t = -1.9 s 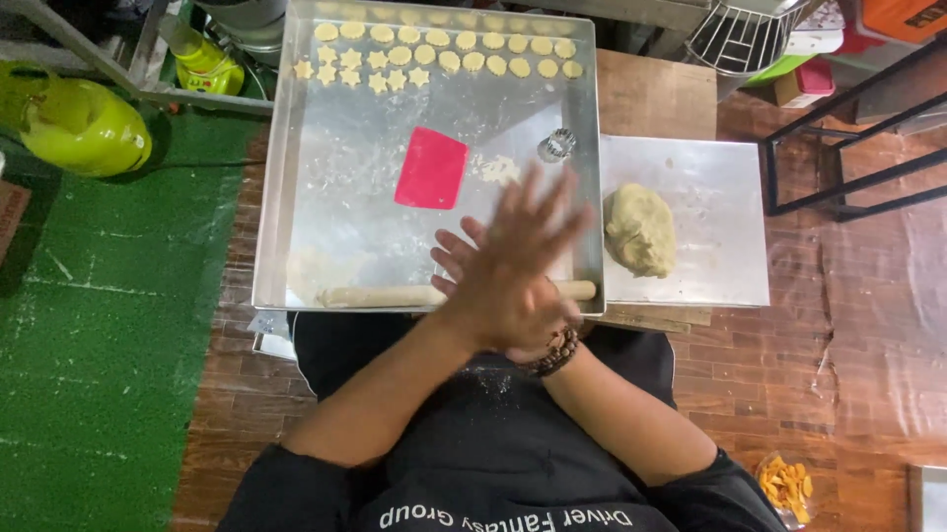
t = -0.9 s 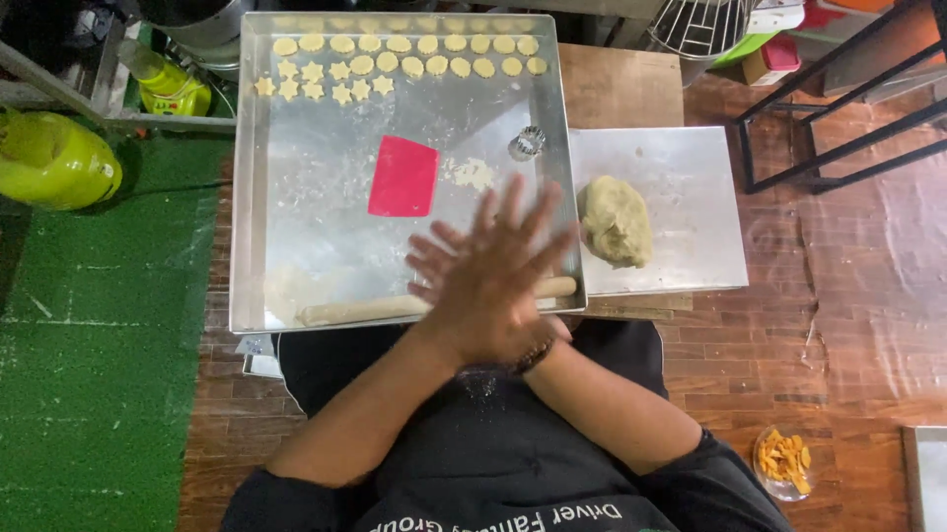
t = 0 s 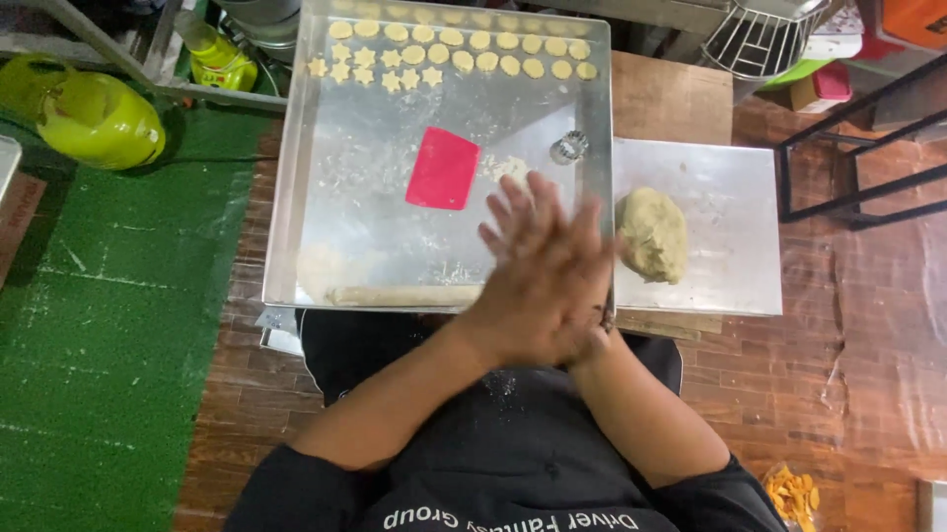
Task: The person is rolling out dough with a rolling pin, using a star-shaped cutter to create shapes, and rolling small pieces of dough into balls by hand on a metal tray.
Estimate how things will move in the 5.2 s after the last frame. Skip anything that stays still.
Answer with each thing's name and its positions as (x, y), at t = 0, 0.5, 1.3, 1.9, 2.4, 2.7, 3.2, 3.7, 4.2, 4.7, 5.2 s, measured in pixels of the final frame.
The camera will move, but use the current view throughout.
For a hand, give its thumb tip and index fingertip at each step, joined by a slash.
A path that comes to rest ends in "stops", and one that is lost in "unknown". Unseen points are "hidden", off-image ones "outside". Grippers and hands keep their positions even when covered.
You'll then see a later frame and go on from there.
left hand: (609, 336)/(621, 237) (583, 301)/(587, 207) (601, 330)/(602, 228) (583, 288)/(575, 196) (582, 299)/(585, 198) (588, 323)/(594, 219) (573, 272)/(556, 184) (564, 277)/(563, 191) (567, 289)/(563, 204) (541, 270)/(544, 176) (563, 292)/(565, 200)
right hand: (553, 269)/(496, 221) (532, 257)/(505, 204) (578, 253)/(550, 218) (597, 253)/(566, 223) (598, 246)/(566, 218) (579, 206)/(525, 168) (576, 201)/(512, 165) (578, 307)/(577, 209) (557, 261)/(546, 173) (515, 266)/(505, 193) (498, 235)/(491, 183)

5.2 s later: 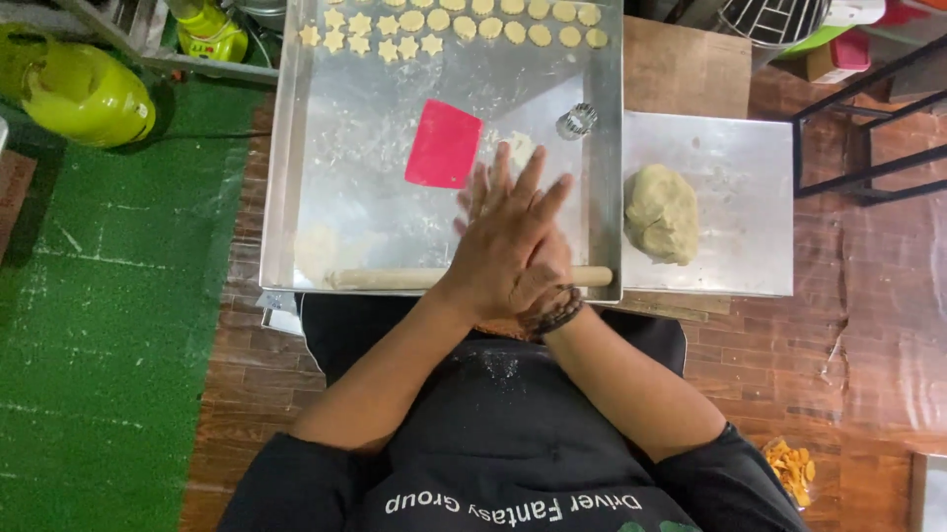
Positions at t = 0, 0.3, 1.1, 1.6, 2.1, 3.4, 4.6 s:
wooden rolling pin: (468, 278) (468, 278) (468, 278) (468, 278) (468, 278) (468, 278) (475, 230)
pink plastic dough scraper: (442, 145) (442, 145) (442, 145) (442, 145) (442, 138) (426, 134) (426, 134)
star-shaped metal cutter: (532, 209) (532, 209) (532, 209) (561, 178) stops
small piece of dough: hidden hidden hidden (527, 206) (492, 216) (485, 226) (480, 230)
left hand: (571, 276)/(574, 178) (548, 246)/(544, 160) (492, 193)/(485, 132) (475, 180)/(449, 151) (448, 177)/(434, 153) (473, 235)/(475, 215) (461, 244)/(457, 221)
right hand: (502, 216)/(495, 159) (497, 216)/(492, 172) (478, 222)/(473, 205) (517, 208)/(515, 185) (497, 212)/(501, 184) (509, 235)/(501, 229) (524, 199)/(524, 198)

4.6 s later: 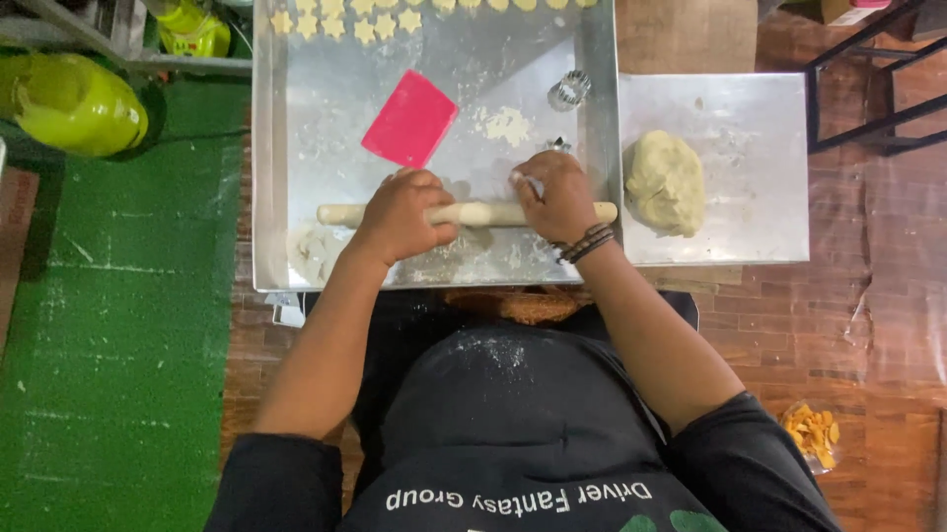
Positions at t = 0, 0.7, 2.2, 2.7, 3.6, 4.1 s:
wooden rolling pin: (468, 214) (471, 212) (469, 221) (465, 183) (468, 219) (468, 191)
small piece of dough: (473, 214) (478, 210) (477, 198) stops
left hand: (454, 230)/(449, 207) (452, 165)/(428, 145) (463, 200)/(437, 165) (451, 122)/(422, 93) (463, 218)/(445, 176) (461, 154)/(439, 107)
right hand: (516, 178)/(516, 176) (518, 164)/(525, 138) (514, 207)/(526, 170) (510, 128)/(528, 87) (513, 221)/(529, 177) (511, 157)/(539, 108)

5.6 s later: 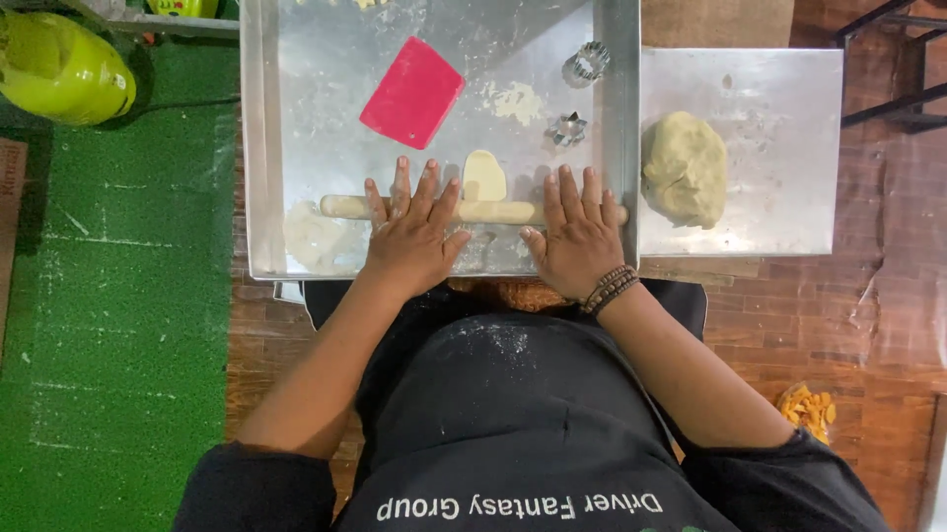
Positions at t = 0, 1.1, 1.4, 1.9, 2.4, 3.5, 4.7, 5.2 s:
wooden rolling pin: (473, 211) (475, 157) (474, 174) (473, 191) (473, 214) (473, 241) stops
pink plastic dough scraper: (411, 93) (411, 93) (411, 93) (411, 93) (411, 93) (411, 93) (412, 84) (399, 77)
left hand: (471, 230)/(455, 181) (470, 106)/(448, 63) (470, 157)/(452, 107) (470, 199)/(457, 152) (469, 256)/(453, 201) (453, 169)/(460, 141) (432, 133)/(399, 78) (411, 117)/(390, 115)
right hand: (523, 233)/(550, 179) (527, 101)/(553, 57) (525, 144)/(543, 98) (524, 200)/(545, 149) (522, 253)/(543, 202) (572, 158)/(583, 128) (525, 195)/(532, 170) (541, 197)/(547, 179)

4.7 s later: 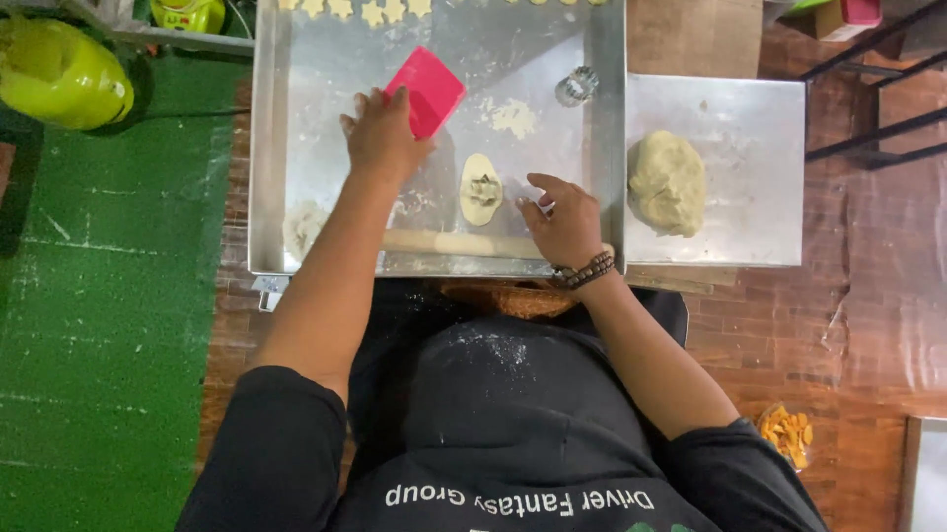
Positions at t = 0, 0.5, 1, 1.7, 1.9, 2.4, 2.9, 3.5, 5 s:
pink plastic dough scraper: (419, 95) (406, 87) (411, 85) (382, 81) (387, 82) (388, 99) (385, 112) (489, 177) (492, 185)
left hand: (434, 142)/(404, 91) (414, 127)/(395, 124) (425, 132)/(389, 79) (391, 134)/(390, 90) (394, 110)/(380, 93) (398, 139)/(364, 79) (377, 119)/(359, 95) (461, 144)/(451, 131) (530, 134)/(500, 98)
right hand: (521, 201)/(528, 179) (536, 203)/(542, 188) (514, 208)/(508, 184) (507, 214)/(500, 192) (510, 211)/(502, 191) (518, 211)/(506, 194) (514, 206)/(505, 192) (515, 191)/(515, 194) (525, 196)/(521, 203)

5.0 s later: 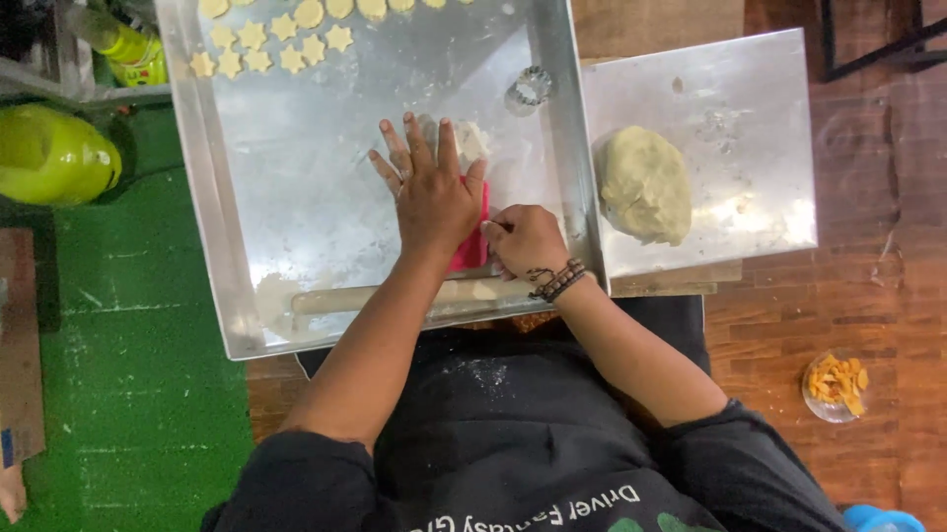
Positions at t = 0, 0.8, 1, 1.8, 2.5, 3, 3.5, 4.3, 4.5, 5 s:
pink plastic dough scraper: (454, 222) (452, 221) (452, 222) (455, 217) (510, 150) (515, 139) stops
left hand: (483, 159)/(445, 124) (483, 157)/(445, 120) (475, 155)/(433, 117) (475, 151)/(431, 113) (402, 189)/(404, 175) (408, 225)/(417, 212) (406, 227)/(412, 216) (397, 235)/(407, 218) (397, 234)/(405, 216) (392, 237)/(400, 234)
right hand: (490, 228)/(491, 231) (493, 226)/(496, 230) (486, 228)/(492, 250) (486, 228)/(493, 259) (536, 188)/(529, 199) (494, 207)/(487, 197) (443, 242)/(442, 201) (487, 208)/(476, 194) (456, 197)/(442, 183) (450, 191)/(446, 186)

